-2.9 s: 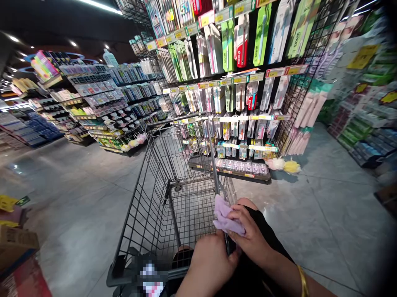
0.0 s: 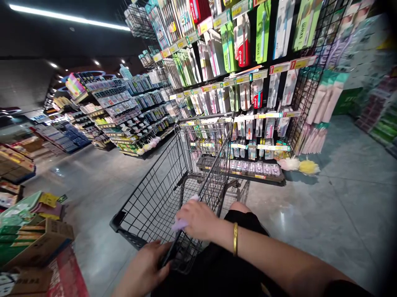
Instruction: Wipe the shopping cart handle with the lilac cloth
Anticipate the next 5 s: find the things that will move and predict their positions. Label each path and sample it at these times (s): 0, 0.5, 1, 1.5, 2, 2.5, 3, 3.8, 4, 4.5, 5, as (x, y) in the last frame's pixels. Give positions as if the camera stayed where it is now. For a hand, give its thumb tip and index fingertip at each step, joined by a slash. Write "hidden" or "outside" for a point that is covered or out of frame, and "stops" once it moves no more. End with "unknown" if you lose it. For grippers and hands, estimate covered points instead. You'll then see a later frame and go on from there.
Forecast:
lilac cloth: (185, 214) (186, 194) (194, 185) (195, 192) (205, 186) (215, 183) (195, 201) (207, 192) (199, 199) (213, 188) (214, 186)
black wire shopping cart: (181, 188) (180, 185) (184, 184) (187, 188) (189, 187) (195, 188) (190, 184) (184, 185) stops
left hand: (170, 259)/(175, 250) (168, 230)/(165, 237) (151, 233)/(146, 247) (152, 227)/(151, 237) (181, 199)/(179, 214) (179, 207)/(179, 213) (184, 201)/(186, 207) (185, 198)/(186, 210) (185, 198)/(186, 210) (203, 181)/(204, 186) (206, 185)/(205, 197)
right hand: (184, 226)/(180, 222) (184, 199)/(182, 197) (193, 195)/(187, 191) (195, 201)/(188, 194) (208, 196)/(199, 188) (225, 189)/(212, 181) (205, 204)/(192, 198) (214, 198)/(203, 190) (211, 203)/(196, 197) (222, 195)/(208, 185) (223, 193)/(209, 183)

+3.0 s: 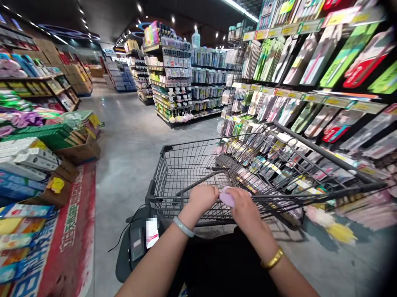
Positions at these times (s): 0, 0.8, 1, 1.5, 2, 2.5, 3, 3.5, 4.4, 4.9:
lilac cloth: (228, 196) (244, 195) (233, 197) (252, 195) (253, 194) (253, 196) (280, 195) (283, 193) (265, 198) (262, 198)
left hand: (216, 190)/(212, 194) (219, 188)/(212, 197) (219, 187)/(212, 197) (247, 184)/(241, 187) (245, 188)/(235, 197) (244, 186)/(235, 193) (256, 188)/(241, 196) (250, 188)/(241, 197) (246, 189)/(237, 197) (245, 191)/(237, 198)
right hand: (237, 205)/(226, 192) (248, 204)/(240, 191) (244, 208)/(231, 193) (258, 207)/(248, 189) (260, 207)/(249, 188) (264, 207)/(253, 188) (291, 206)/(279, 188) (290, 205)/(279, 187) (279, 210)/(264, 190) (278, 212)/(261, 193)

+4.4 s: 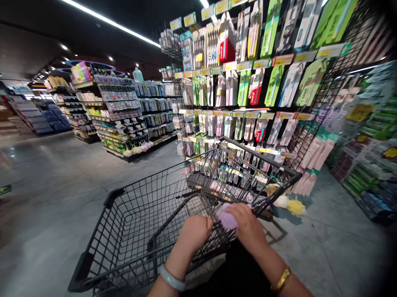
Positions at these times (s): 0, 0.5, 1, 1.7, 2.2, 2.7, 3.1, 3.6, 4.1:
lilac cloth: (229, 217) (227, 217) (226, 219) (244, 205) (224, 213) (233, 197) (218, 210) (220, 208) (225, 216)
black wire shopping cart: (183, 213) (189, 207) (182, 208) (182, 208) (184, 207) (184, 204) (185, 201) (185, 198) (188, 198)
left hand: (210, 216)/(206, 227) (209, 218)/(205, 228) (208, 217)/(205, 228) (209, 215)/(205, 229) (209, 215)/(203, 227) (199, 210)/(193, 223) (201, 206)/(197, 216) (211, 204)/(207, 213) (211, 205)/(207, 214)
right hand: (242, 224)/(226, 209) (243, 226)/(224, 213) (243, 232)/(220, 216) (254, 215)/(241, 196) (237, 219)/(223, 203) (241, 205)/(234, 190) (225, 216)/(218, 201) (229, 219)/(218, 203) (240, 230)/(223, 215)

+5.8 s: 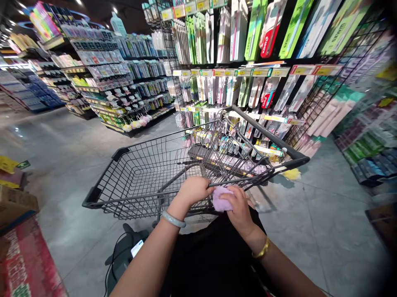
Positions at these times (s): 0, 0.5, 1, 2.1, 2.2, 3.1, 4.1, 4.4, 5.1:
lilac cloth: (223, 198) (220, 191) (214, 188) (207, 195) (205, 204) (201, 202) (198, 210) (198, 210) (187, 212)
left hand: (215, 188)/(206, 189) (195, 185)/(185, 190) (205, 182)/(194, 187) (198, 187)/(188, 192) (197, 187)/(188, 191) (180, 192)/(173, 199) (190, 194)/(179, 204) (190, 195)/(180, 203) (172, 202)/(162, 209)
right hand: (231, 201)/(221, 196) (229, 196)/(217, 189) (221, 194)/(210, 187) (212, 202)/(202, 197) (211, 206)/(202, 202) (211, 208)/(200, 201) (205, 211)/(195, 208) (205, 209)/(195, 209) (195, 213)/(184, 211)

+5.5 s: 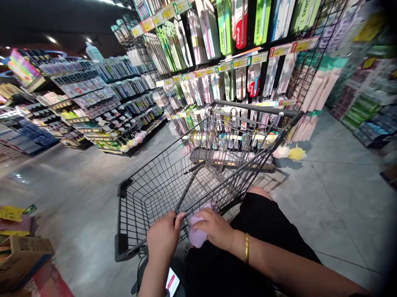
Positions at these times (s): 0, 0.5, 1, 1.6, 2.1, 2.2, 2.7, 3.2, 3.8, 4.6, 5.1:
lilac cloth: (199, 228) (189, 234) (186, 233) (180, 246) (175, 248) (172, 249) (174, 240) (170, 229) (176, 227) (171, 229) (180, 214)
black wire shopping cart: (195, 178) (190, 179) (187, 182) (194, 175) (194, 175) (193, 175) (192, 176) (193, 177) stops
left hand: (182, 213)/(174, 223) (180, 214)/(175, 223) (175, 217)/(177, 221) (155, 237)/(150, 229) (155, 237)/(150, 229) (154, 239)/(151, 229) (154, 238)/(149, 228) (152, 240)/(149, 226) (168, 221)/(164, 205) (161, 217)/(157, 208) (174, 208)/(166, 193)
right hand: (201, 227)/(193, 228) (192, 234)/(184, 235) (185, 242)/(180, 238) (176, 250)/(174, 249) (173, 255)/(170, 253) (170, 256)/(166, 252) (173, 244)/(170, 241) (170, 238)/(163, 234) (176, 222)/(175, 216) (166, 228)/(147, 211) (183, 216)/(177, 209)

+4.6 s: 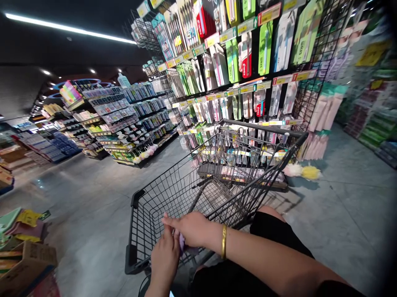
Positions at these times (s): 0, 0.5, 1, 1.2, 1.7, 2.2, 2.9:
lilac cloth: (184, 243) (194, 227) (208, 210) (209, 215) (217, 202) (216, 204) (211, 214)
left hand: (175, 230)/(171, 220) (188, 221)/(181, 206) (202, 210)/(197, 202) (201, 210)/(199, 219) (197, 211)/(198, 222) (196, 213)/(197, 220) (196, 212)/(196, 224)
right hand: (180, 240)/(164, 221) (197, 230)/(190, 222) (210, 211)/(206, 207) (212, 211)/(206, 208) (227, 203)/(214, 193) (218, 217)/(210, 202) (212, 226)/(209, 212)

